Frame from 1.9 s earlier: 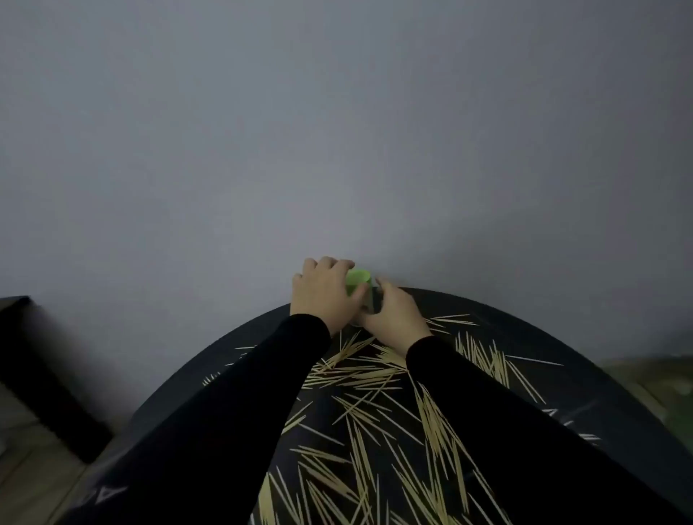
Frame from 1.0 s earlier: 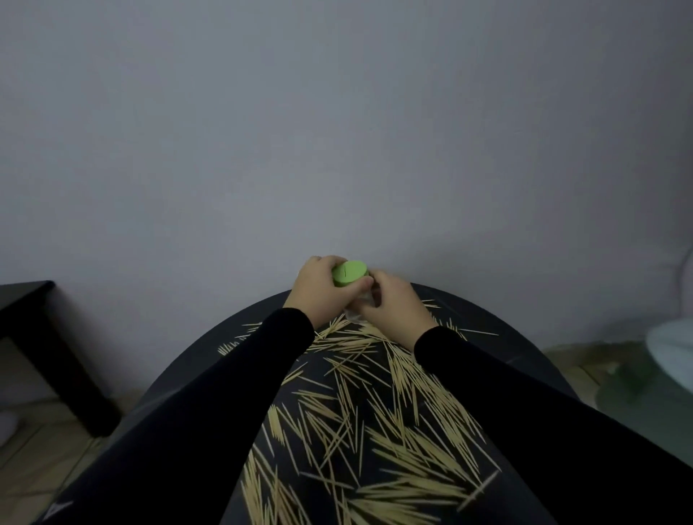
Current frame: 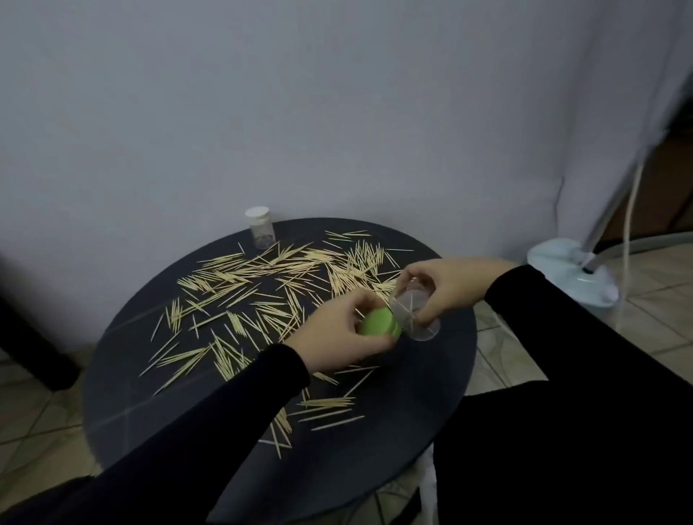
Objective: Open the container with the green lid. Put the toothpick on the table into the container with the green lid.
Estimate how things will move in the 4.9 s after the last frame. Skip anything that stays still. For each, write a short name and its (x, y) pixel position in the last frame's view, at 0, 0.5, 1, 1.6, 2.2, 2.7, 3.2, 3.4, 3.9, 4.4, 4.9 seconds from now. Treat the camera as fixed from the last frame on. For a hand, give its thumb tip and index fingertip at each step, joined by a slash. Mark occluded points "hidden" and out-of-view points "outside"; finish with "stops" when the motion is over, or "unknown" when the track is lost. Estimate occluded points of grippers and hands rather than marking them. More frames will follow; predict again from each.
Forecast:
green lid: (378, 325) (403, 369) stops
clear plastic toothpick container: (416, 314) (419, 332) stops
small bunch of toothpicks: hidden hidden hidden hidden hidden hidden hidden hidden (357, 303) (352, 282) (372, 276)
small bunch of toothpicks: hidden hidden hidden hidden hidden hidden hidden (371, 302) (370, 298) (371, 279) (398, 253)
left hand: (395, 337)/(389, 307) (420, 397)/(411, 349) (356, 423)/(353, 398) (342, 359)/(345, 354) (368, 329)/(386, 319) (366, 317)/(364, 301) (361, 308)/(358, 307) (360, 308)/(358, 305) (359, 301)/(360, 300) (357, 281)/(358, 280) (365, 261)/(369, 259)
right hand: (411, 328)/(396, 296) (423, 344)/(397, 307) (381, 335)/(379, 319) (376, 318)/(372, 304) (385, 315)/(380, 290) (376, 306)/(372, 288) (380, 303)/(378, 299) (376, 306)/(376, 298) (376, 299)/(376, 295) (376, 283)/(375, 282) (390, 264)/(395, 263)

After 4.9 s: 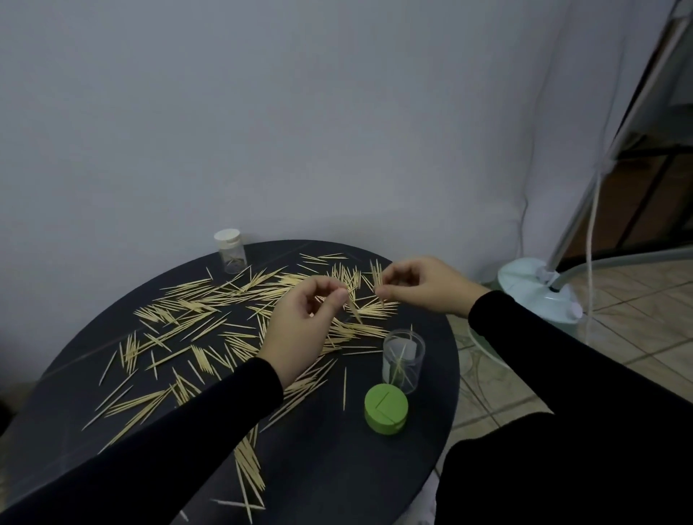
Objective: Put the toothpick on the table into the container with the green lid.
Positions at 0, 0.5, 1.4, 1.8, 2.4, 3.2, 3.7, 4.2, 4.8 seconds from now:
small bunch of toothpicks: (351, 306) (396, 348) hidden hidden hidden hidden hidden hidden hidden
small bunch of toothpicks: (377, 280) (405, 347) hidden hidden hidden hidden hidden hidden hidden
small bunch of toothpicks: hidden hidden hidden (363, 314) (359, 318) (363, 301) (370, 274) (394, 297) (399, 331)
small bunch of toothpicks: hidden hidden hidden hidden hidden (332, 313) (345, 296) (386, 322) (394, 338)
left hand: (343, 291)/(347, 288) (394, 324)/(397, 320) (357, 350)/(357, 349) (349, 325)/(349, 315) (346, 322)/(340, 322) (337, 306)/(334, 308) (343, 287)/(344, 289) (384, 304)/(387, 306) (395, 326)/(400, 324)
right hand: (369, 292)/(374, 291) (405, 341)/(396, 334) (382, 331)/(384, 329) (365, 316)/(355, 299) (364, 310)/(363, 308) (367, 302)/(369, 301) (373, 280)/(371, 282) (403, 309)/(393, 306) (401, 338)/(392, 329)

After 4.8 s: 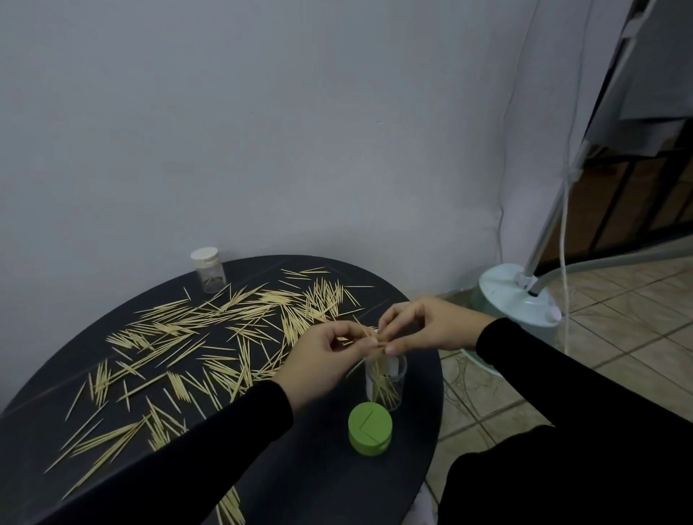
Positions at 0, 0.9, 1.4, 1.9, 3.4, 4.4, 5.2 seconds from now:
wooden toothpick: hidden (380, 339) (398, 352) hidden hidden hidden hidden
small bunch of toothpicks: hidden hidden hidden hidden (318, 337) (361, 321) hidden
small bunch of toothpicks: hidden hidden hidden hidden (351, 330) (381, 313) hidden
left hand: (375, 342)/(380, 340) (363, 337)/(365, 333) (404, 396)/(399, 349) (357, 371)/(359, 334) (317, 336)/(320, 333) (358, 308)/(360, 303) (346, 317)/(352, 312)
right hand: (382, 354)/(372, 345) (390, 340)/(387, 335) (402, 343)/(402, 342) (370, 316)/(359, 309) (359, 329)/(355, 323) (376, 321)/(377, 316) (368, 320)/(361, 316)

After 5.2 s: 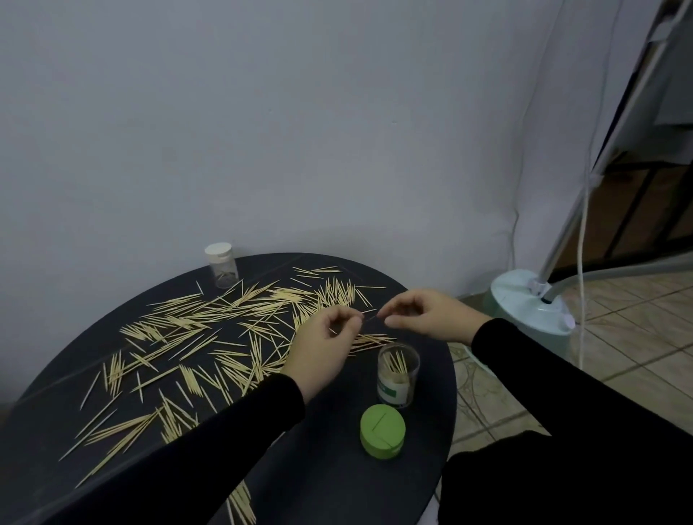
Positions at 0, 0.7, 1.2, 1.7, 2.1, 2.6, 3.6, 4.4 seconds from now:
small bunch of toothpicks: (371, 340) (353, 343) (357, 329) (377, 313) (381, 299) (395, 347) hidden hidden
small bunch of toothpicks: hidden hidden hidden (336, 336) (354, 312) (390, 357) hidden hidden
small bunch of toothpicks: hidden hidden hidden (373, 343) (373, 343) (368, 347) (360, 352) (368, 350)
left hand: (360, 317)/(366, 313) (337, 338)/(333, 337) (321, 347)/(326, 334) (324, 334)/(321, 340) (359, 305)/(361, 311) (386, 350)/(387, 346) (342, 341)/(338, 338) (342, 326)/(343, 319)
right hand: (381, 321)/(374, 317) (358, 338)/(359, 335) (362, 332)/(360, 334) (369, 308)/(366, 305) (379, 305)/(374, 304) (391, 345)/(384, 337) (369, 339)/(370, 341) (377, 339)/(377, 338)

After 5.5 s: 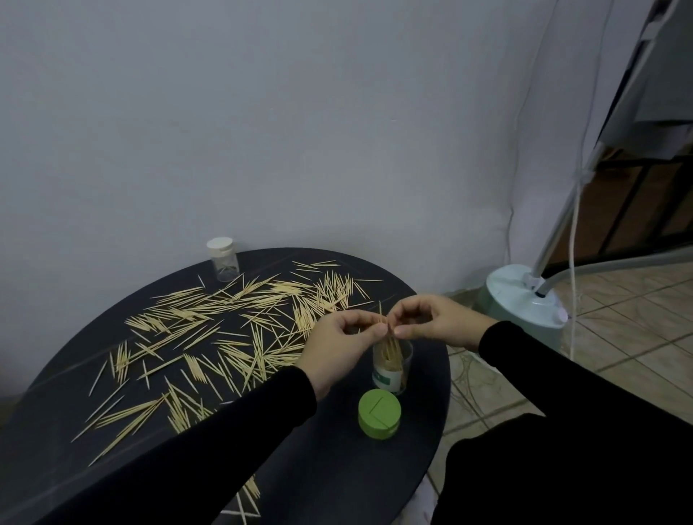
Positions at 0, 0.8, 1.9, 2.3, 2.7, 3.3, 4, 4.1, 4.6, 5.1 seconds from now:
clear plastic toothpick container: (391, 367) (376, 341) (370, 335) (364, 338) stops
small bunch of toothpicks: hidden hidden (349, 280) (369, 318) hidden hidden hidden hidden hidden hidden
small bunch of toothpicks: hidden hidden hidden hidden hidden hidden (322, 288) (322, 290) (317, 301) (318, 275)
small bunch of toothpicks: hidden hidden hidden hidden hidden hidden (332, 290) (331, 292) (337, 290) (348, 263)
left hand: (382, 325)/(389, 318) (362, 338)/(355, 328) (342, 278)/(352, 272) (367, 302)/(371, 297) (339, 300)/(341, 294) (341, 275)/(318, 278) (322, 288)/(316, 290) (321, 292)/(315, 293) (317, 300)/(316, 301) (320, 278)/(321, 281)
right hand: (392, 335)/(386, 329) (372, 339)/(369, 313) (364, 333)/(361, 307) (368, 346)/(359, 307) (379, 310)/(372, 287) (351, 276)/(368, 281) (336, 286)/(337, 288) (335, 288)/(336, 290) (337, 287)/(337, 289) (347, 274)/(347, 272)

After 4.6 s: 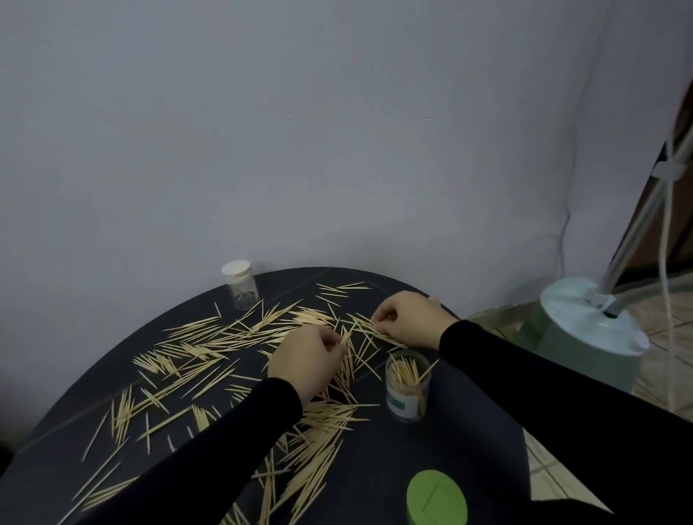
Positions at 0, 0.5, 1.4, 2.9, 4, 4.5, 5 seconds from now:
small bunch of toothpicks: (345, 338) (346, 310) hidden hidden hidden hidden hidden
small bunch of toothpicks: (369, 323) (383, 295) hidden hidden hidden hidden hidden
small bunch of toothpicks: hidden hidden hidden (356, 343) (397, 338) hidden hidden
small bunch of toothpicks: hidden hidden hidden (384, 326) (407, 353) hidden hidden
left hand: (346, 337)/(344, 337) (349, 314)/(350, 316) (373, 332)/(374, 324) (353, 339)/(348, 334) (400, 343)/(404, 340) (365, 331)/(372, 329) (368, 351)/(368, 336)
right hand: (369, 319)/(369, 322) (382, 308)/(382, 306) (416, 335)/(406, 324) (389, 327)/(387, 329) (410, 353)/(404, 349) (407, 353)/(400, 334) (397, 352)/(383, 340)

